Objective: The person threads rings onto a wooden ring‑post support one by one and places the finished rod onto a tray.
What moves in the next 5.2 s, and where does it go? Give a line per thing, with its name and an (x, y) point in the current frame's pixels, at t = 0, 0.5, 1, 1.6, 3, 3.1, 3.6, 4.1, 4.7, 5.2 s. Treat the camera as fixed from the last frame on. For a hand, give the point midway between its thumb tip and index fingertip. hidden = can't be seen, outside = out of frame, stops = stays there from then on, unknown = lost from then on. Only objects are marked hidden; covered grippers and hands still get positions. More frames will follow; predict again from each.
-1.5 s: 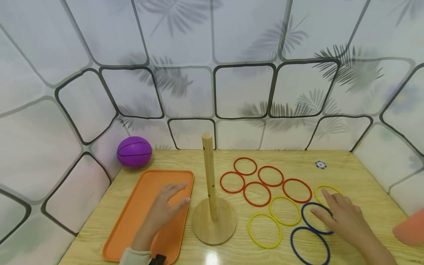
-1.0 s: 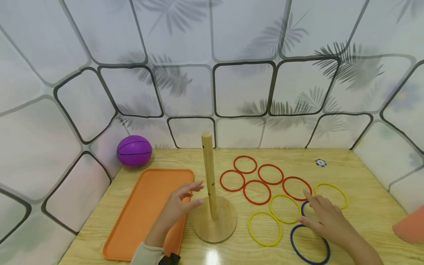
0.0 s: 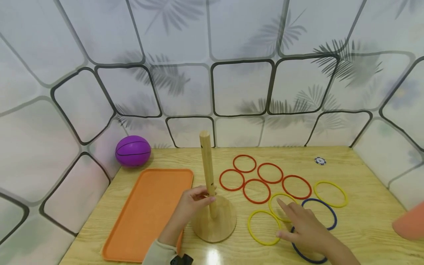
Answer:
yellow plastic ring: (264, 227) (264, 227) (264, 227) (264, 228) (267, 220) (267, 220) (274, 202) (277, 184) (270, 170) (261, 160)
left hand: (216, 194) (216, 195) (216, 196) (216, 195) (206, 214) (205, 215) unknown
right hand: (276, 216) (266, 222) (260, 226) (260, 226) (262, 218) (263, 217) (271, 200) (276, 181) (271, 166) (264, 155)

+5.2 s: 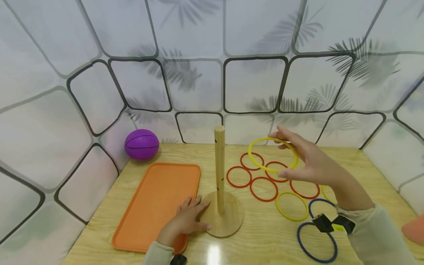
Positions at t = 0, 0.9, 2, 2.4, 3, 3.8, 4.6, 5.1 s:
yellow plastic ring: (273, 155) (250, 128) (235, 148) (233, 157) (234, 175) (229, 193) (229, 205) (229, 210)
right hand: (277, 150) (256, 122) (239, 141) (237, 151) (237, 169) (231, 187) (229, 198) (229, 204)

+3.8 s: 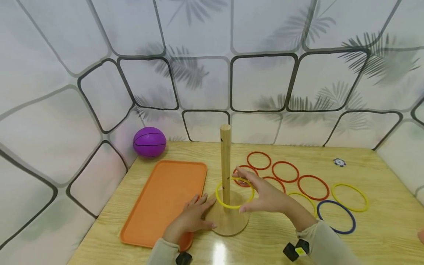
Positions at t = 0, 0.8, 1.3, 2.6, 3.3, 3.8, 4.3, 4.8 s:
yellow plastic ring: (235, 193) (235, 205) (235, 210) (236, 213) stops
right hand: (237, 186) (235, 198) (235, 204) (238, 208) (261, 198) (287, 196) (294, 201) (293, 203)

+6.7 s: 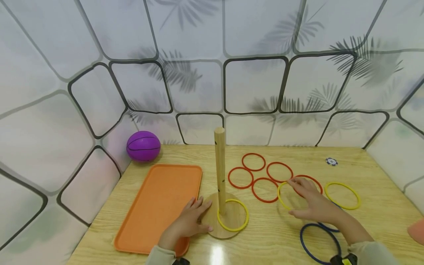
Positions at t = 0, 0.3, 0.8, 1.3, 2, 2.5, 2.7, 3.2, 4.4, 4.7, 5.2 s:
yellow plastic ring: (295, 197) (294, 193) (293, 187) (293, 174) (279, 153) (267, 141) (261, 137) (242, 133) (231, 173) (231, 185) (233, 201)
right hand: (286, 194) (286, 190) (287, 183) (290, 169) (277, 145) (265, 131) (258, 127) (239, 125) (228, 166) (229, 178) (231, 193)

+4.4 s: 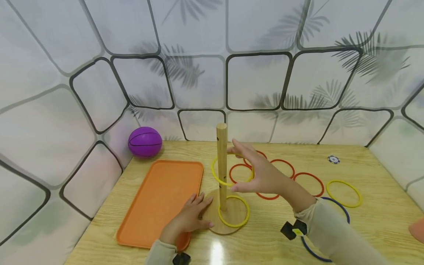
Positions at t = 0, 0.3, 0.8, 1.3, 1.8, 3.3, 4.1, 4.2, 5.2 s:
yellow plastic ring: (233, 170) (233, 182) (234, 198) (233, 205) (234, 209) stops
right hand: (230, 163) (231, 175) (232, 190) (231, 199) (231, 203) (272, 189) (321, 177) (324, 177) (346, 186)

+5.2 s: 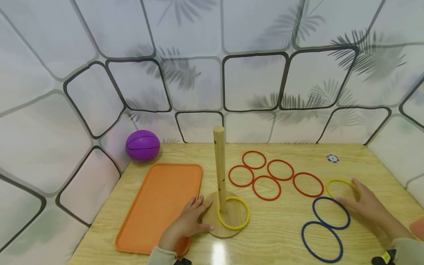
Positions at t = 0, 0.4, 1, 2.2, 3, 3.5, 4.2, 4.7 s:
yellow plastic ring: (344, 193) (345, 193) (344, 192) (343, 192) (338, 183) (332, 175) (318, 170) (308, 164)
right hand: (346, 185) (347, 188) (346, 188) (344, 187) (339, 178) (332, 171) (318, 166) (310, 160)

